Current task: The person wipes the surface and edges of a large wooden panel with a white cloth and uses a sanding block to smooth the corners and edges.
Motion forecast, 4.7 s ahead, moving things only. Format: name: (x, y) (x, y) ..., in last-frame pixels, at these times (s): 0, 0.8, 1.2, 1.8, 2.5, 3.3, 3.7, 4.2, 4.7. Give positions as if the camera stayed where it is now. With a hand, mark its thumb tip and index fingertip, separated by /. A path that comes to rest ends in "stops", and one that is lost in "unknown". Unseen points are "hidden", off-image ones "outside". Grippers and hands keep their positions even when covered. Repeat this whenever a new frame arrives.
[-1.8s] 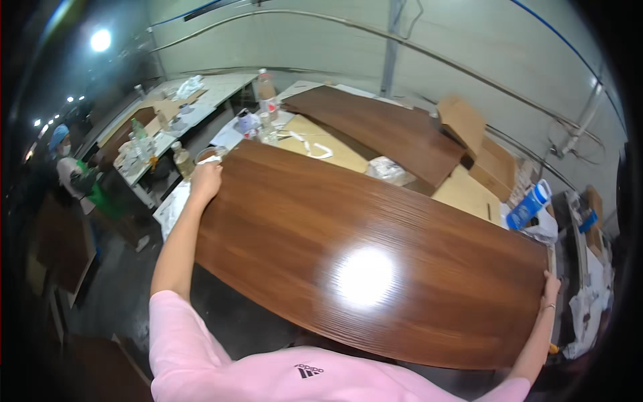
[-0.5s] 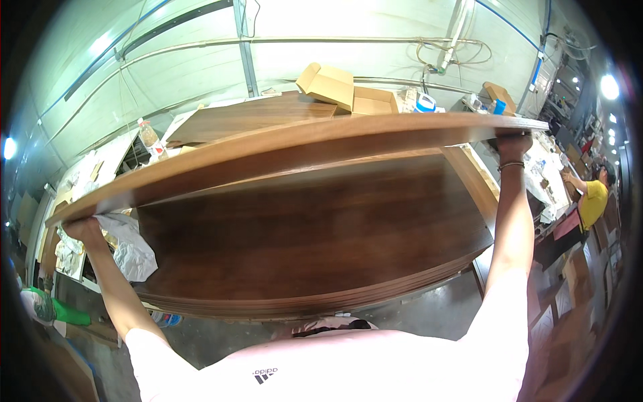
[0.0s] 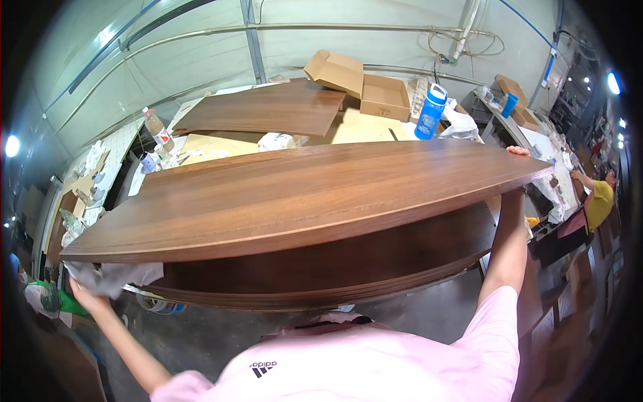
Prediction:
large brown wooden panel: (311, 199) (322, 222) (294, 224) (294, 220) (288, 224) (212, 207) stops
white cloth: (111, 276) (227, 343) (238, 339) (193, 346) (176, 307) (166, 280) (202, 257) (197, 249) (190, 239)
left hand: (72, 274)/(76, 260) (173, 306)/(178, 295) (193, 303)/(204, 296) (170, 307)/(180, 322) (146, 286)/(144, 273) (99, 230)/(101, 211) (105, 280)/(112, 279) (158, 247)/(160, 245) (173, 232)/(169, 218)
right hand: (527, 157)/(520, 153) (520, 182)/(505, 184) (495, 191)/(499, 192) (488, 203)/(488, 196) (498, 209)/(500, 206) (187, 266)/(183, 220) (250, 194)/(222, 181) (218, 237)/(217, 217) (210, 239)/(210, 222)

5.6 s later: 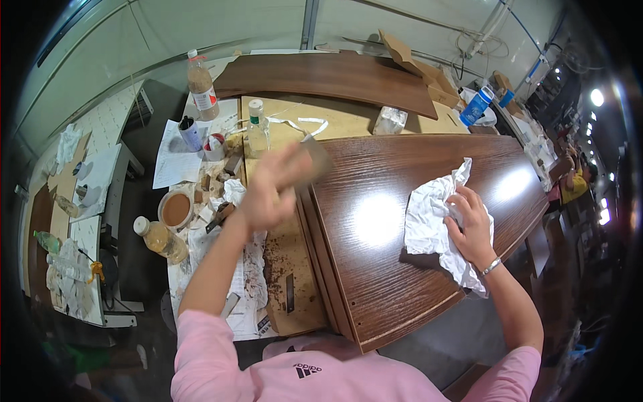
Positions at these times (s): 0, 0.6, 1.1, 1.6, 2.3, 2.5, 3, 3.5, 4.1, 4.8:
white cloth: (439, 221) (431, 222) (427, 233) (361, 270) (367, 290) (378, 287) (347, 274) (418, 197) (410, 189) (415, 183)
large square sanding block: (310, 163) (344, 143) (503, 262) (490, 261) (305, 132) (415, 127) (467, 129) (473, 126) (514, 164) (544, 200)
left hand: (285, 193)/(308, 155) (321, 164)/(332, 133) (442, 224)/(458, 178) (379, 267)/(402, 229) (379, 291)/(401, 252) (385, 292)/(410, 255) (357, 294)/(373, 258) (437, 210)/(438, 179) (425, 205)/(428, 177) (422, 191)/(428, 167)
right hand: (449, 222)/(451, 204) (439, 218)/(445, 199) (530, 261)/(529, 236) (526, 259)/(518, 230) (308, 147)/(313, 134) (408, 134)/(414, 123) (464, 132)/(464, 130) (475, 133)/(471, 128) (509, 142)/(510, 145) (543, 200)/(544, 199)

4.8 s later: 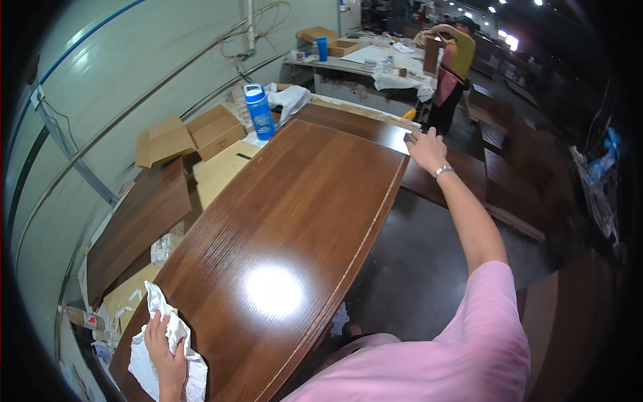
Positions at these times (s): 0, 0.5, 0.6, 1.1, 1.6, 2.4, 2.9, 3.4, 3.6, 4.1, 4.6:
white cloth: (167, 347) (164, 347) (165, 345) (166, 360) (137, 370) (156, 385) outside (153, 385) (151, 386) (150, 369) (143, 356)
large square sanding block: (411, 139) (387, 182) (413, 154) (390, 177) outside outside hidden outside stops
left hand: (180, 345)/(167, 322) (172, 343)/(161, 321) (174, 342)/(162, 319) (174, 347)/(162, 323) (130, 345)/(118, 326) (169, 377)/(149, 350) unknown
right hand: (406, 146)/(410, 137) (385, 200)/(383, 171) (408, 166)/(409, 143) (386, 191)/(386, 163) outside outside/(239, 397) unknown

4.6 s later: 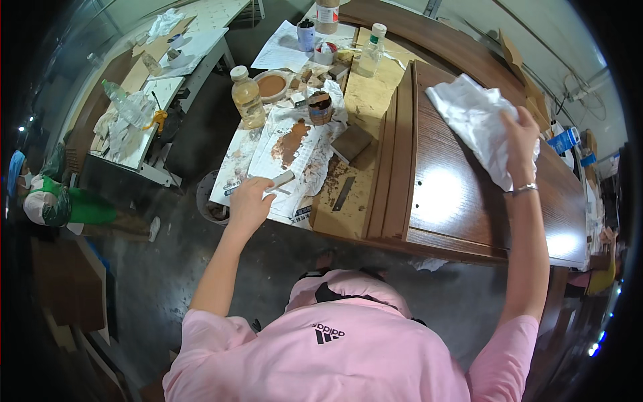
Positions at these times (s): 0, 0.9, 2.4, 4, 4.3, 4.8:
white cloth: (485, 126) (516, 166) (506, 164) stops
small narrow sanding block: (280, 180) (279, 182) (416, 89) (286, 138) (292, 133) (285, 139)
left hand: (275, 194)/(270, 191) (262, 195)/(264, 182) (401, 97)/(419, 88) (283, 147)/(286, 134) (289, 142)/(292, 132) (284, 147)/(285, 138)
right hand: (504, 110)/(504, 111) (528, 175)/(533, 160) (513, 184)/(518, 161) (516, 178)/(521, 159) stops

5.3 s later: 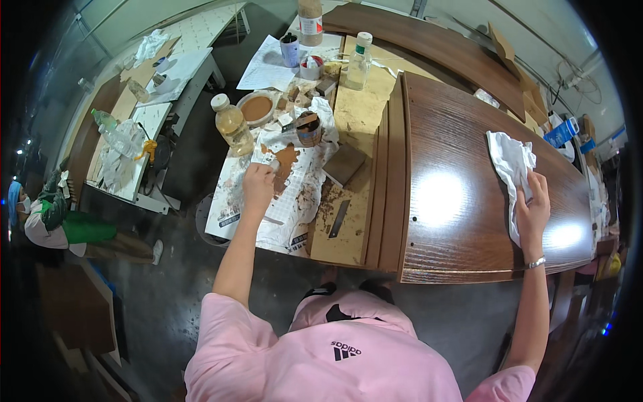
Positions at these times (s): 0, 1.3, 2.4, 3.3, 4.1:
white cloth: (512, 171) (506, 169) (504, 168) (516, 167) (431, 143)
small narrow sanding block: (273, 166) (398, 200) (390, 245) (527, 237) (532, 232)
left hand: (270, 176)/(270, 171) (375, 214)/(391, 203) (360, 259)/(389, 250) (516, 223)/(514, 219) (418, 157)/(426, 124)
right hand: (523, 190)/(527, 171) (516, 189)/(522, 168) (514, 188)/(520, 168) (532, 253)/(517, 213) (538, 234)/(535, 227)

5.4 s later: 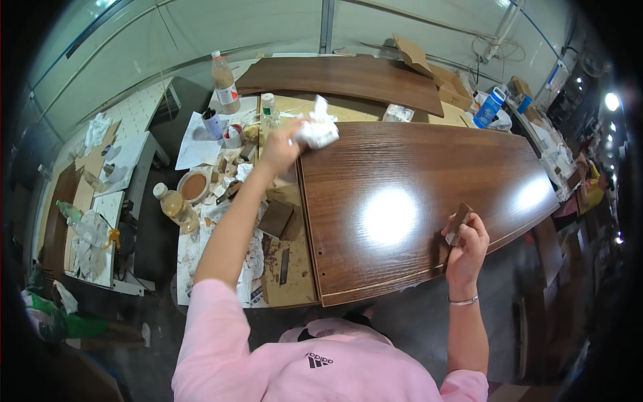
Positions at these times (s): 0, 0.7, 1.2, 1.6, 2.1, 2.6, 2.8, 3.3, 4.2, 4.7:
white cloth: (315, 128) (261, 253) (249, 259) (243, 234) (285, 173) (379, 158) (379, 159) (381, 160) (370, 157) (409, 147)
small narrow sanding block: (458, 224) (314, 117) (382, 114) (353, 121) (465, 127) (400, 119) (400, 126) (396, 127) (485, 130) (492, 133)
left hand: (303, 142)/(310, 124) (253, 271)/(254, 248) (244, 271)/(244, 253) (230, 251)/(229, 223) (283, 177)/(273, 148) (390, 182)/(389, 155) (389, 181)/(389, 155) (391, 183)/(389, 158) (378, 182)/(379, 153) (417, 165)/(416, 137)
right hand: (463, 227)/(458, 219) (315, 122)/(320, 122) (375, 121)/(382, 124) (355, 125)/(360, 127) (465, 128)/(467, 129) (406, 120)/(401, 118) (404, 127)/(402, 125) (399, 126)/(397, 126) (486, 132)/(489, 134) (494, 135)/(495, 136)

